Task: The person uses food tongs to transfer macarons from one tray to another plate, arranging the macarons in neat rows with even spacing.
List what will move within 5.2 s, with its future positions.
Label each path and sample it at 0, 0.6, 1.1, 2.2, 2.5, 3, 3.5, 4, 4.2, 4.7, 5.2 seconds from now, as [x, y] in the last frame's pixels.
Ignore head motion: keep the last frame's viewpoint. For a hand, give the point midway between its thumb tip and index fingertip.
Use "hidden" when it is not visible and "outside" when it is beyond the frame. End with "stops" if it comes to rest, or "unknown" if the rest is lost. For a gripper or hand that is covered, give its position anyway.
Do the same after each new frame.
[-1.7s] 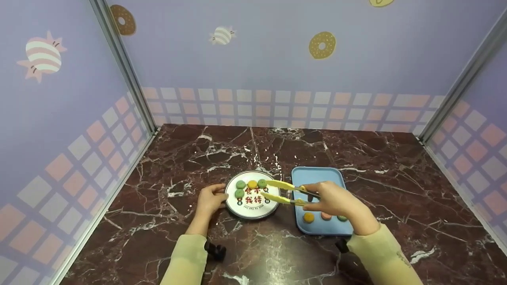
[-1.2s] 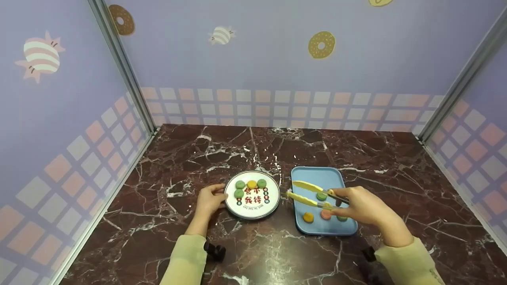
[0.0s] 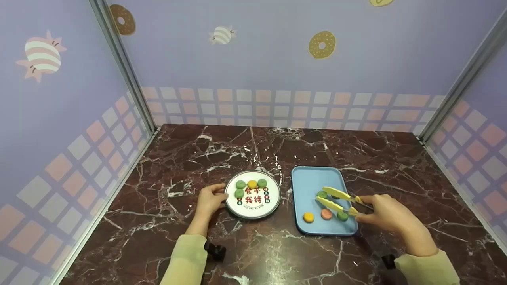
yellow-tipped food tongs: [345, 203] [345, 203] [343, 201] [317, 194] [305, 194] [286, 194] [277, 194] [276, 195] [276, 195] [278, 194] [292, 194]
green macaron: [322, 195] [321, 195] [319, 192] [291, 188] [281, 188] [262, 189] [254, 191] stops
right hand: [351, 208] [350, 207] [349, 206] [322, 195] [310, 196] [291, 196] [281, 196] [281, 198] [282, 199] [282, 195] [299, 198]

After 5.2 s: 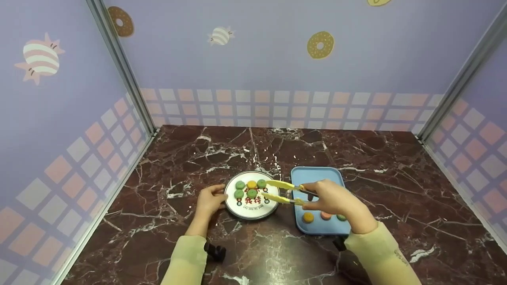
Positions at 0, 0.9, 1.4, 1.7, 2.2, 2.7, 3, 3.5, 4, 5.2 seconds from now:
yellow-tipped food tongs: [292, 194] [334, 197] [355, 199] [359, 201] [358, 201] [359, 201] [358, 201] [352, 199] [336, 195] [289, 195]
green macaron: [336, 193] [336, 193] [336, 193] [336, 193] [336, 193] [336, 193] [335, 192] [328, 191] [310, 188] [265, 191]
right hand: [298, 199] [340, 199] [359, 204] [364, 204] [364, 206] [364, 207] [363, 205] [357, 203] [341, 196] [295, 196]

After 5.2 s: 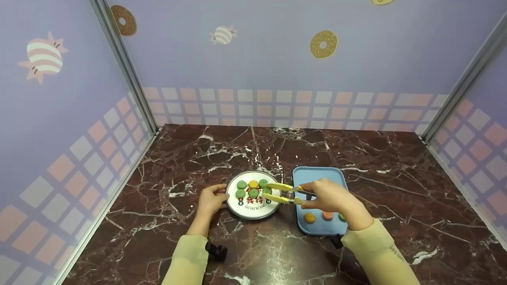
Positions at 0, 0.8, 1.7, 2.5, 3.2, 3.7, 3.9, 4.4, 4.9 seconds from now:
yellow-tipped food tongs: [291, 195] [288, 195] [292, 195] [315, 205] [338, 219] stops
right hand: [297, 197] [294, 199] [297, 197] [320, 206] [344, 221] stops

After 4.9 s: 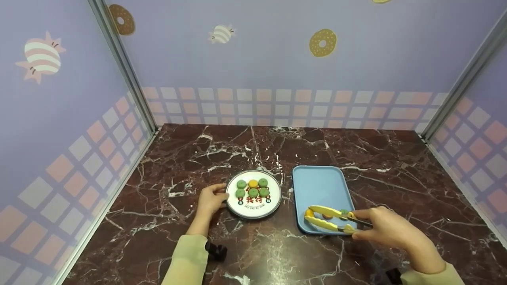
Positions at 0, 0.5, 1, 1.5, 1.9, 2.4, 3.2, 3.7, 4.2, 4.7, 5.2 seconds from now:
yellow-tipped food tongs: [341, 221] [337, 216] [319, 207] [296, 201] [282, 199] [270, 202] [270, 202] [277, 202] [291, 204] [315, 205] [341, 211]
yellow macaron: [309, 213] [307, 209] [288, 202] [267, 198] [252, 198] [243, 201] stops
right hand: [346, 223] [342, 218] [325, 207] [301, 204] [286, 202] [276, 205] [276, 206] [281, 204] [296, 206] [320, 205] [346, 212]

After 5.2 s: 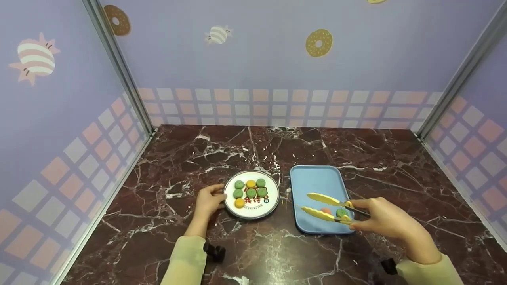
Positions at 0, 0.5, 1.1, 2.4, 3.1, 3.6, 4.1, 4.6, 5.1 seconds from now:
yellow-tipped food tongs: [338, 211] [353, 217] [355, 218] [355, 218] [351, 215] [333, 208] [309, 205] [290, 202] [279, 202]
pink macaron: [326, 211] [326, 211] [326, 211] [325, 211] [321, 208] [302, 202] [281, 201] [262, 200] [253, 200]
right hand: [343, 212] [358, 219] [358, 221] [359, 221] [355, 217] [337, 208] [314, 204] [293, 203] [283, 203]

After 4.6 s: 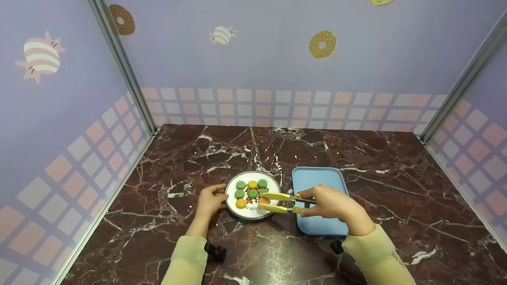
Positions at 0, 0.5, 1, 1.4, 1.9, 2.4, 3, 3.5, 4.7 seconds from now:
yellow-tipped food tongs: [292, 203] [281, 203] [280, 203] [281, 203] [289, 204] [312, 205] [340, 210] [365, 219] [372, 224]
pink macaron: [264, 201] [255, 201] stops
right hand: [295, 204] [285, 204] [285, 206] [287, 208] [294, 205] [317, 205] [345, 212] [370, 222] [378, 227]

